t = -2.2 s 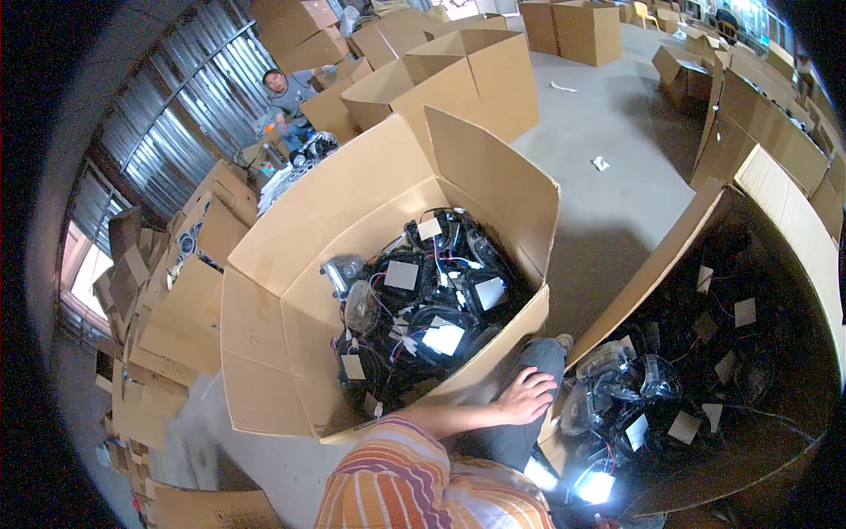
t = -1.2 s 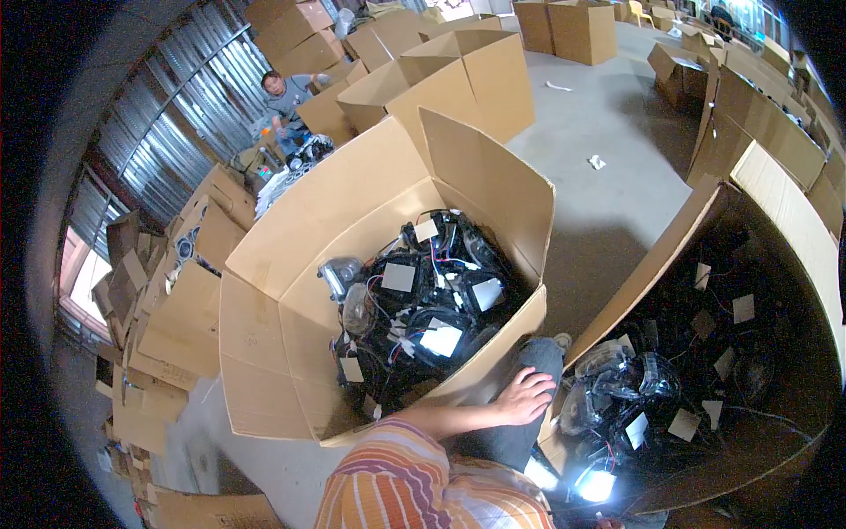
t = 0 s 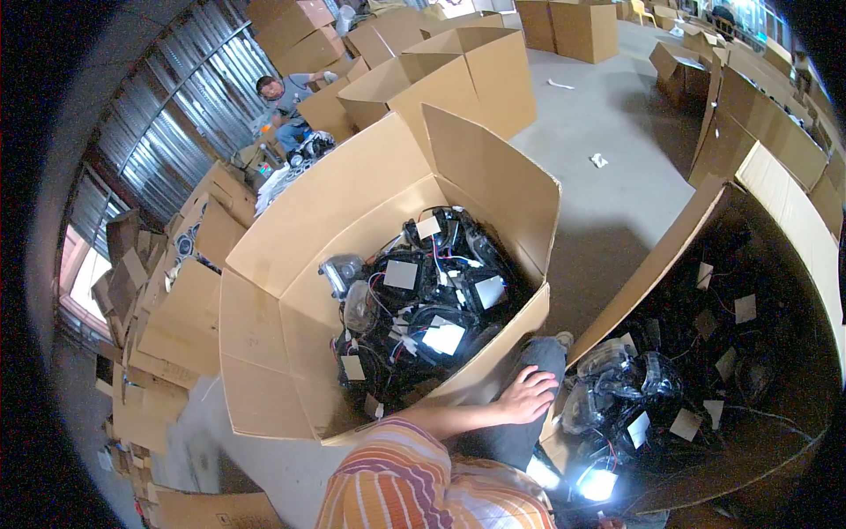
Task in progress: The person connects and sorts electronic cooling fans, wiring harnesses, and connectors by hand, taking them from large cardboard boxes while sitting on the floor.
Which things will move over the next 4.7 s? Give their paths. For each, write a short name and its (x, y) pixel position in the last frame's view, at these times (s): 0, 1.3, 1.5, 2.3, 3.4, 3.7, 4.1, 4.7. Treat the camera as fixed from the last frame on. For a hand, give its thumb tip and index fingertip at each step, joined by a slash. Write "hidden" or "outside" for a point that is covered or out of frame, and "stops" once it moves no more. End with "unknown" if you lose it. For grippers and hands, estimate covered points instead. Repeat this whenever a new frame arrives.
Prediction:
right hand: (604, 516)/(609, 514) (606, 519)/(610, 519) (603, 521)/(608, 520) (603, 515)/(608, 510) (597, 513)/(592, 519) (596, 512)/(595, 516) (601, 519)/(601, 512) (601, 520)/(608, 511)

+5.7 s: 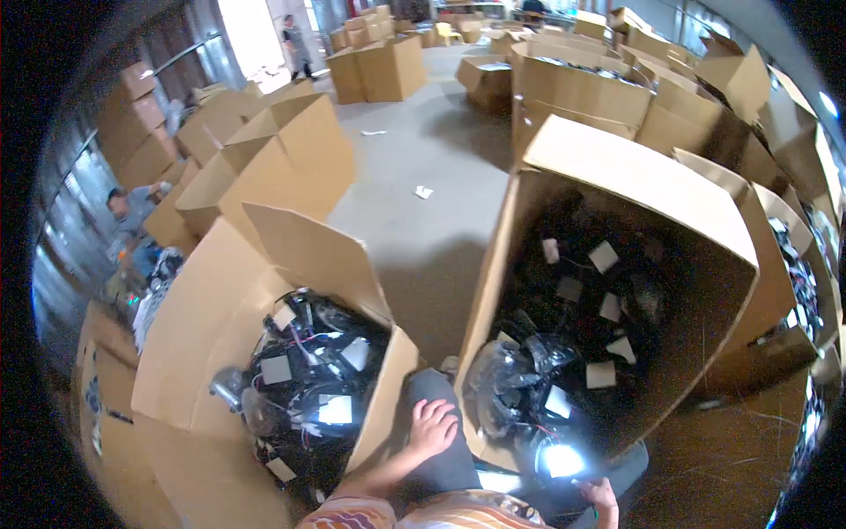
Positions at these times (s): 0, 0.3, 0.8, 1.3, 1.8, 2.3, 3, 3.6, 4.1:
left hand: (457, 426)/(455, 421) (477, 404)/(483, 400) (378, 282)/(420, 288) (349, 290)/(384, 286) (367, 312)/(392, 295) (470, 311)/(492, 289) (498, 383)/(495, 381) (490, 369)/(489, 367) (492, 381)/(490, 376)

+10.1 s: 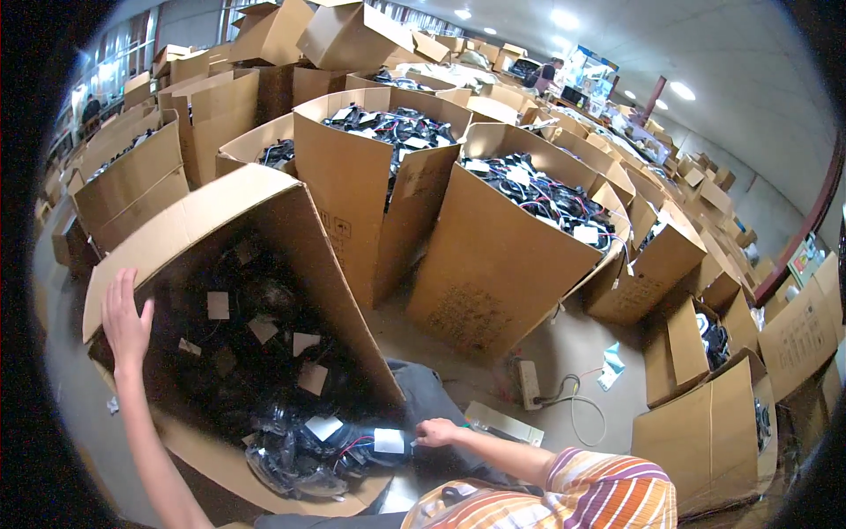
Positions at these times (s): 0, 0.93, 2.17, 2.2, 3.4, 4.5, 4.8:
black round fan unit with square label and wired connectors: hidden hidden hidden hidden (293, 445) (307, 455) (306, 458)
small white test connector on a lead: (415, 442) (417, 441) (417, 444) (416, 444) (434, 483) (430, 481) (451, 484)
left hand: (140, 303)/(128, 270) (132, 298)/(126, 272) (134, 303)/(125, 279) (133, 304)/(123, 281) (293, 419)/(271, 400) (289, 417)/(272, 415) (285, 414)/(282, 418)
right hand: (417, 443)/(420, 437) (417, 441)/(422, 436) (418, 447)/(421, 441) (417, 447)/(421, 441) (440, 478)/(442, 476) (439, 474)/(440, 473) (460, 475)/(463, 476)

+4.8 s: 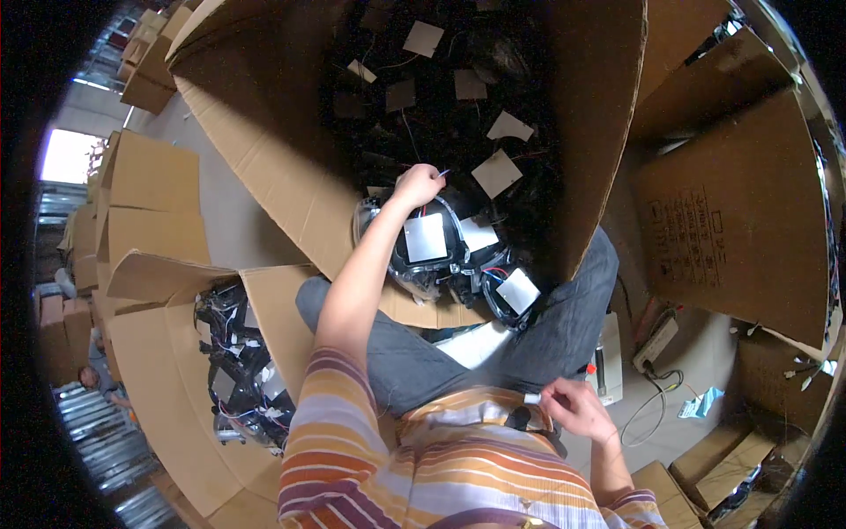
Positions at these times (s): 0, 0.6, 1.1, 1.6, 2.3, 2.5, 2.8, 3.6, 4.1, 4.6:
black round fan unit with square label and wired connectors: (426, 242) (428, 298) (485, 327) (497, 320) (514, 323) (512, 324) (519, 318) (392, 330) (212, 382) (243, 377)
small white test connector on a lead: (531, 398) (512, 413) (518, 383) (519, 368) (558, 397) (552, 395) (543, 396) (573, 374) (532, 389) (538, 392)
left hand: (440, 184)/(433, 186) (469, 312)/(486, 292) (483, 358)/(507, 334) (477, 352)/(503, 326) (474, 374)/(486, 362) (471, 377)/(484, 367) (466, 382)/(481, 374) (263, 400)/(260, 378) (227, 376)/(209, 362) (507, 274)/(507, 277)
right hand: (548, 401)/(549, 401) (529, 415)/(527, 410) (533, 387)/(532, 386) (532, 374)/(535, 379) (569, 394)/(568, 391) (565, 394)/(564, 393) (558, 394)/(558, 395) (586, 375)/(584, 378) (549, 392)/(549, 389) (551, 397)/(550, 394)

